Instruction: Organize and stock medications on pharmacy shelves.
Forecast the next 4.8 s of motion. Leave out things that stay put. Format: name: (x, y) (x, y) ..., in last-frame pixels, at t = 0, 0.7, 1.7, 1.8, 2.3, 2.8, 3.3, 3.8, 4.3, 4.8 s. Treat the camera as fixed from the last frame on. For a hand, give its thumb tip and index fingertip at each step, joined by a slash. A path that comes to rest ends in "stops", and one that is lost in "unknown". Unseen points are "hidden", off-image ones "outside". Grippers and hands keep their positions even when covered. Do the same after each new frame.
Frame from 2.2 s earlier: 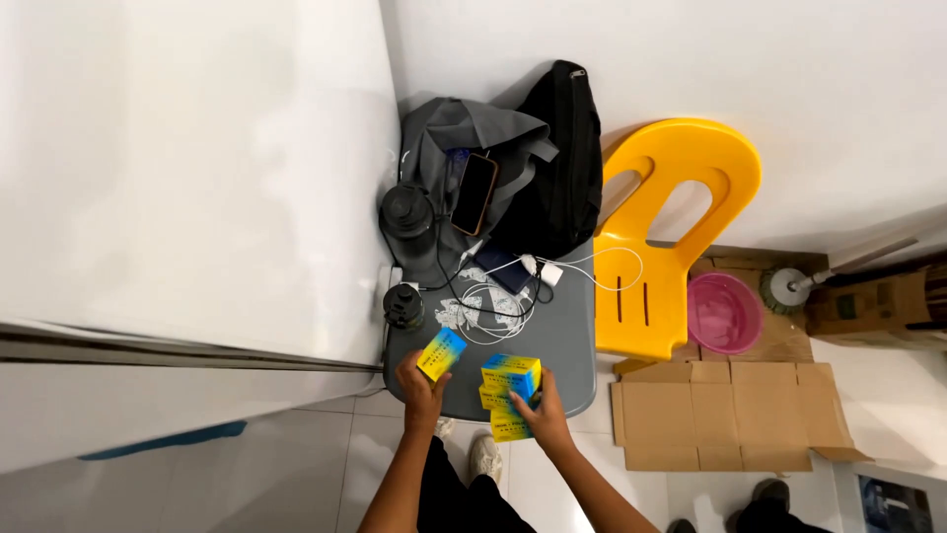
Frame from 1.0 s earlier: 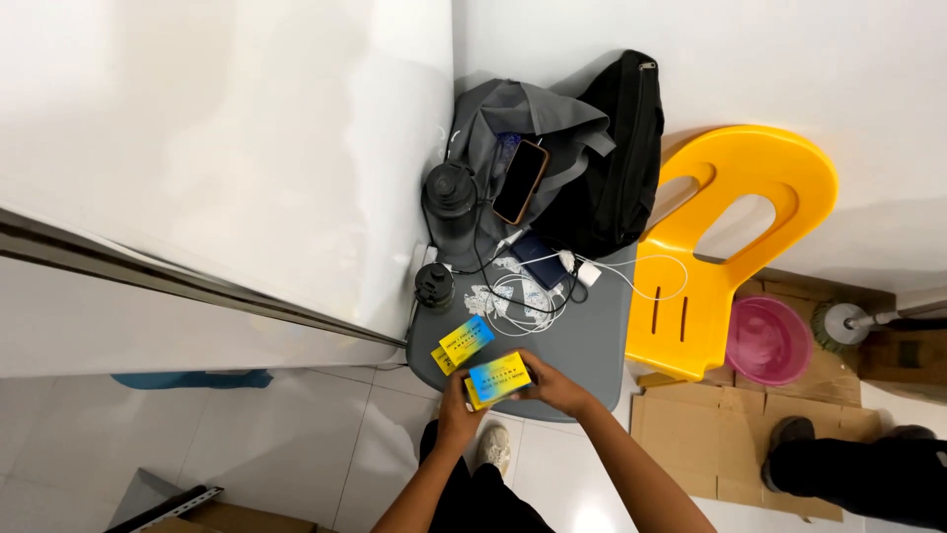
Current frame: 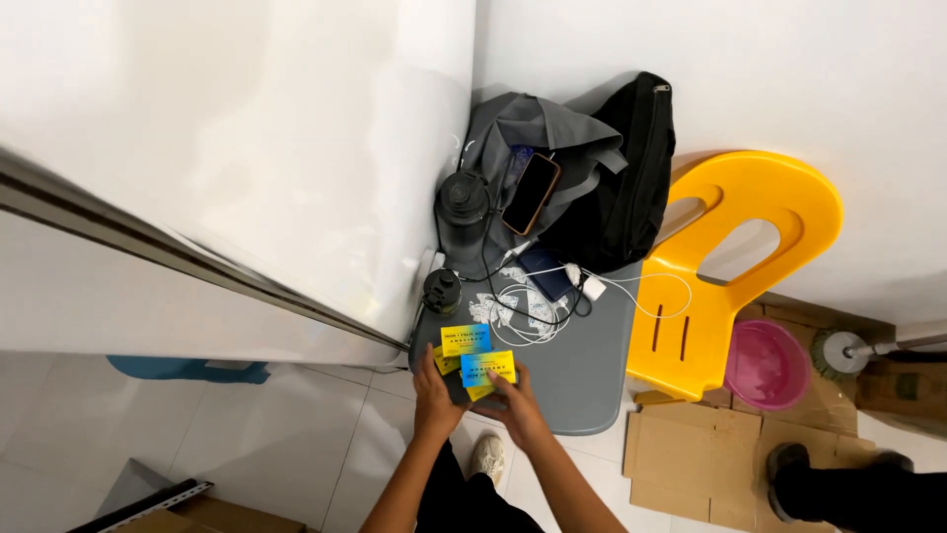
stack of yellow-blue medicine boxes: (488, 372) (492, 330) hidden hidden hidden hidden hidden hidden hidden hidden
left hand: (474, 399)/(428, 346) (476, 374)/(448, 328) outside outside outside outside outside outside outside outside
right hand: (490, 373)/(502, 361) (508, 313)/(520, 316) (200, 470)/(202, 476) (122, 505)/(125, 508) outside outside outside outside outside outside

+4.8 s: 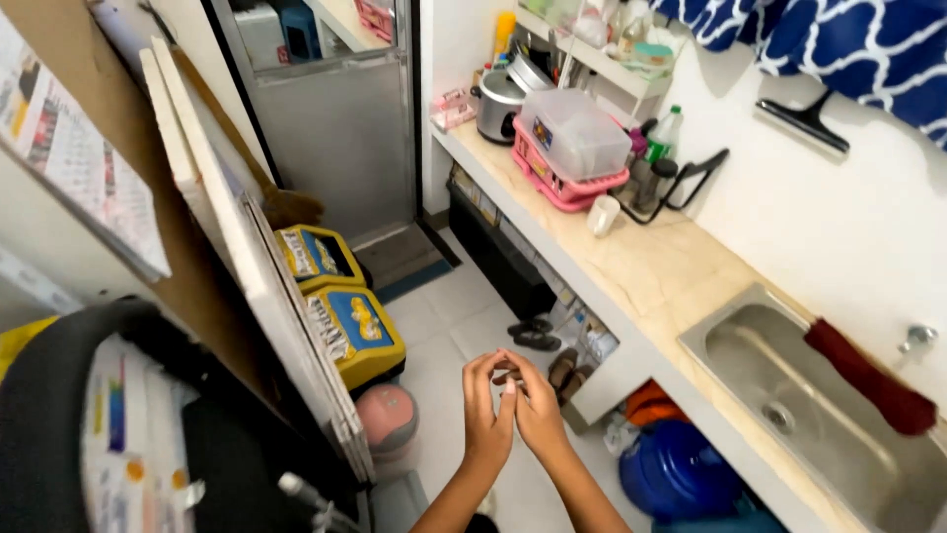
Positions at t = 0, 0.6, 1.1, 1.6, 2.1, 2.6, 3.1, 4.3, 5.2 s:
left hand: (508, 381)/(504, 353) (532, 256)/(522, 240) (519, 296)/(502, 279) (381, 507)/(369, 499) outside outside outside outside outside
right hand: (508, 378)/(499, 350) (522, 267)/(511, 251) (506, 300)/(491, 288) (378, 496)/(362, 498) outside outside outside outside outside

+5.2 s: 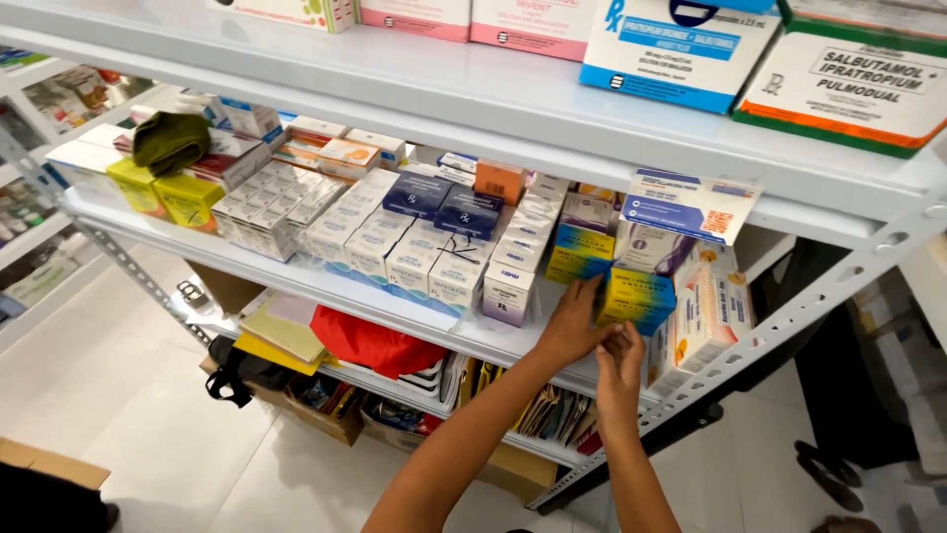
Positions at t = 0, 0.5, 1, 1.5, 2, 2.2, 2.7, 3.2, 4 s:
stack of yellow-blue medicine boxes: (638, 299) (628, 302) (614, 300) (592, 324) (572, 339) (549, 348) (531, 337) (526, 330) (516, 332)
left hand: (621, 331)/(601, 276) (605, 336)/(594, 283) (618, 335)/(584, 288) (588, 353)/(557, 311) (576, 366)/(541, 330) (556, 381)/(519, 343) (536, 367)/(500, 332) (530, 360)/(497, 325) (521, 362)/(488, 328)
right hand: (604, 346)/(630, 324) (615, 350)/(643, 331) (627, 337)/(626, 322) (630, 332)/(648, 318) (630, 319)/(603, 319) (603, 305)/(585, 295) (553, 303)/(542, 264) (543, 310)/(539, 279) (593, 329)/(595, 321)

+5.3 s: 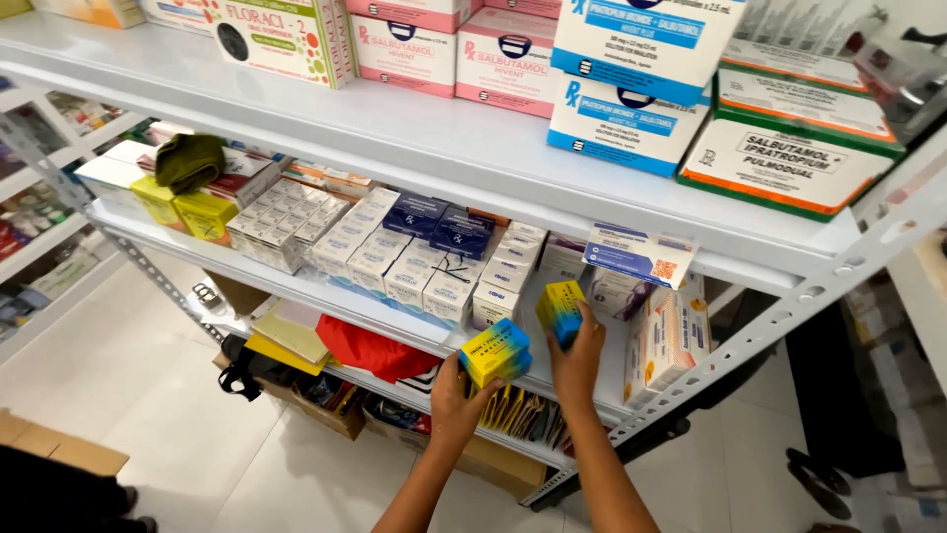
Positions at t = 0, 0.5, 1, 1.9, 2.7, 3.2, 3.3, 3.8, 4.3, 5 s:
stack of yellow-blue medicine boxes: (494, 354) (482, 380) (320, 489) outside outside outside outside outside outside hidden
stack of yellow-blue medicine boxes: (562, 312) (562, 382) (408, 428) outside outside outside outside outside outside hidden
left hand: (501, 380)/(471, 354) (483, 406)/(452, 376) (349, 501)/(308, 509) outside outside outside outside outside outside (270, 467)/(314, 476)
right hand: (551, 332)/(579, 301) (567, 407)/(581, 368) (426, 451)/(420, 407) outside outside outside outside outside outside (282, 491)/(306, 480)

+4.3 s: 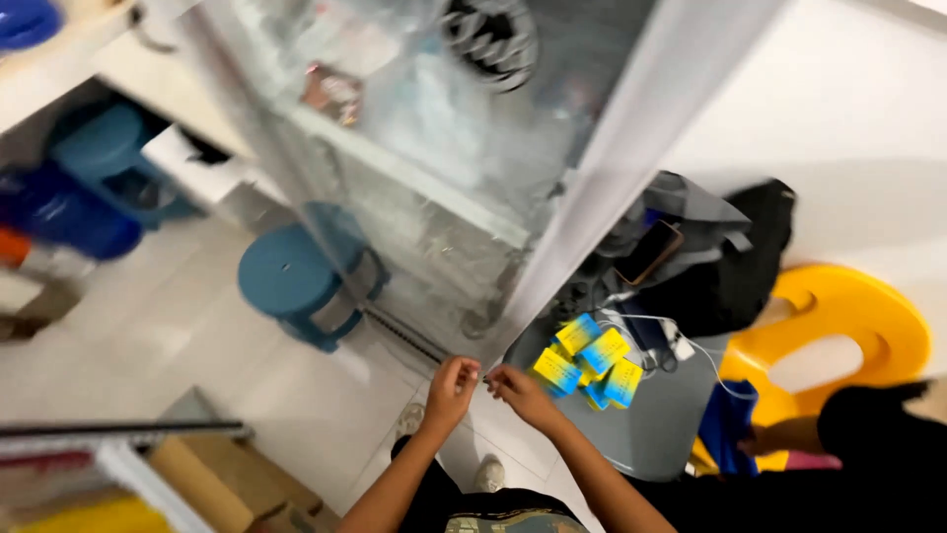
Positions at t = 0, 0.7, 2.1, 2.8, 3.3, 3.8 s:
left hand: (475, 370)/(477, 365) (202, 504)/(159, 482) outside outside outside outside
right hand: (493, 384)/(487, 375) (205, 474)/(189, 482) outside outside outside outside

